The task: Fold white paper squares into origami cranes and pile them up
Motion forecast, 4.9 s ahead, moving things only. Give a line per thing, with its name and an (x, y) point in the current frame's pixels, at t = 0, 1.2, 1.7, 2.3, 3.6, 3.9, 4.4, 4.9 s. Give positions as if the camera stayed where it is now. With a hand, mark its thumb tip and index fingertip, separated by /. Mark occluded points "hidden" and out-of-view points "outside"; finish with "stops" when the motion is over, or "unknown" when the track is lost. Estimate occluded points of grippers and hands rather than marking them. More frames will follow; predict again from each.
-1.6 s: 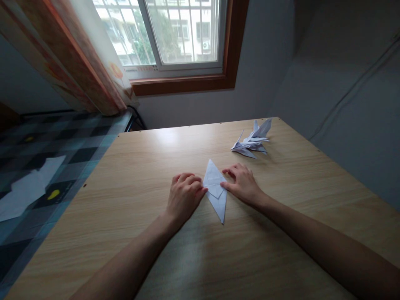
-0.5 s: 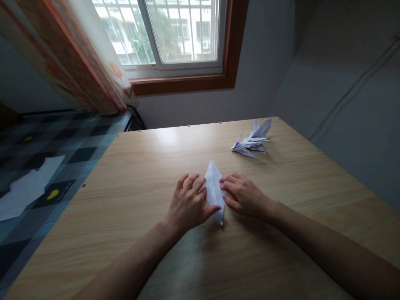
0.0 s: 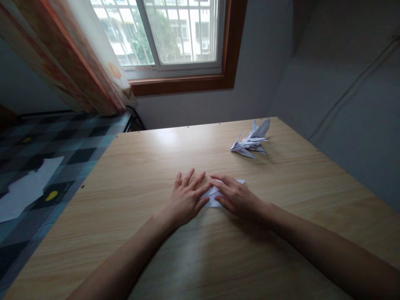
left hand: (207, 197)/(212, 183) (213, 209)/(212, 199) (210, 200)/(205, 204) (207, 197)/(211, 197) (207, 202)/(214, 195) (208, 203)/(213, 197) stops
right hand: (216, 197)/(210, 187) (219, 204)/(216, 185) (217, 198)/(221, 203) (217, 199)/(216, 201) (220, 187)/(213, 191) (216, 193)/(210, 192) (230, 194)/(225, 194) (219, 191)/(218, 182)

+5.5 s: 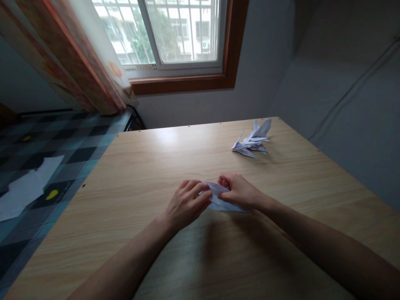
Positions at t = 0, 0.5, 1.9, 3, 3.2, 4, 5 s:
left hand: (209, 199)/(211, 197) (206, 196)/(211, 188) (211, 198)/(205, 202) (210, 203)/(216, 200) (207, 204)/(215, 201) (212, 205)/(218, 199) (210, 204)/(217, 198)
right hand: (222, 196)/(220, 192) (215, 197)/(219, 203) (221, 198)/(224, 200) (225, 203)/(223, 207) (231, 203)/(232, 213) (222, 186)/(215, 182) (231, 198)/(229, 200)

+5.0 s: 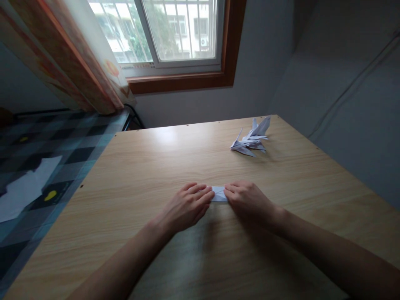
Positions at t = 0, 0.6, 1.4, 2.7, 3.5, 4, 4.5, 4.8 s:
white folded origami paper: (219, 194) (216, 197) (207, 185) (194, 176) (196, 176) (196, 180) (206, 189) (201, 185)
left hand: (208, 204)/(215, 197) (206, 197)/(207, 194) (207, 186)/(199, 177) (200, 185)/(205, 184) (204, 185)/(207, 186) (206, 186)/(207, 186) (205, 186)/(200, 188) (197, 180)/(193, 187)
right hand: (229, 197)/(227, 200) (220, 194)/(211, 186) (208, 183)/(214, 179) (208, 193)/(201, 191) (211, 191)/(203, 182) (211, 184)/(208, 184) (207, 182)/(210, 185) (202, 189)/(209, 190)

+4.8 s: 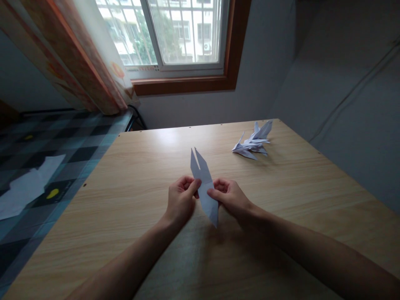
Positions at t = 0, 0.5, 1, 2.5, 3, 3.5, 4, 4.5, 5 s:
white folded origami paper: (205, 186) (197, 187) (202, 192) (214, 192) (203, 184) (208, 192) (207, 175) (207, 187) (202, 188)
left hand: (201, 181)/(196, 188) (196, 177)/(194, 178) (202, 182)/(187, 184) (210, 192)/(208, 189) (203, 182)/(204, 185) (200, 184)/(198, 176) (208, 188)/(198, 187) (207, 188)/(207, 191) (204, 184)/(203, 189)
right hand: (206, 190)/(212, 191) (201, 208)/(203, 197) (210, 189)/(209, 179) (213, 186)/(218, 187) (212, 191)/(206, 188) (211, 191)/(208, 183) (211, 187)/(216, 181) (211, 189)/(211, 187) (207, 195)/(211, 195)

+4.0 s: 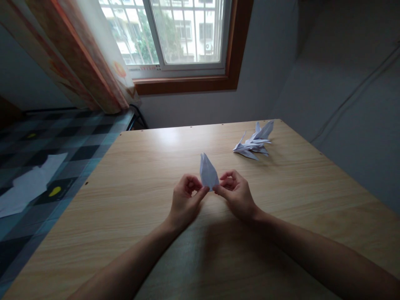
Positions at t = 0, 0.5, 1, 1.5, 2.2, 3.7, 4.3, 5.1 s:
white folded origami paper: (209, 174) (209, 186) (204, 188) (201, 193) (206, 178) (208, 188) (207, 200) (208, 201)
left hand: (209, 188)/(199, 187) (208, 188)/(208, 190) (205, 184)/(204, 188) (196, 175)/(196, 182) (214, 192)/(213, 185) (211, 189)/(208, 188) (211, 185)/(211, 198) (208, 184)/(208, 193)
right hand: (213, 187)/(217, 180) (212, 189)/(212, 186) (208, 195)/(212, 195) (208, 202)/(210, 202) (210, 198)/(211, 190) (211, 196)/(214, 190) (216, 194)/(216, 178) (216, 194)/(216, 188)

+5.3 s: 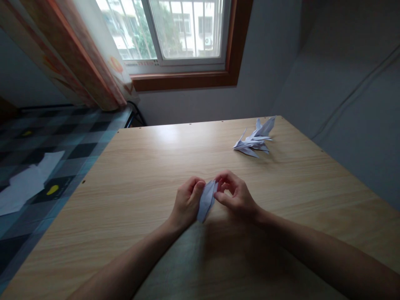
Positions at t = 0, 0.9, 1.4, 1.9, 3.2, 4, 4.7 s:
white folded origami paper: (207, 200) (209, 200) (209, 197) (210, 195) (207, 196) (208, 196) (213, 189)
left hand: (205, 180)/(204, 192) (209, 185)/(210, 191) (217, 194)/(208, 194) (214, 190)/(206, 193) (213, 190)/(213, 192) (215, 191)/(213, 197) (211, 188)/(206, 186)
right hand: (216, 195)/(216, 185) (215, 194)/(214, 186) (221, 190)/(220, 190) (220, 184)/(220, 188) (212, 191)/(213, 186) (213, 188)/(215, 189) (216, 182)/(221, 187)

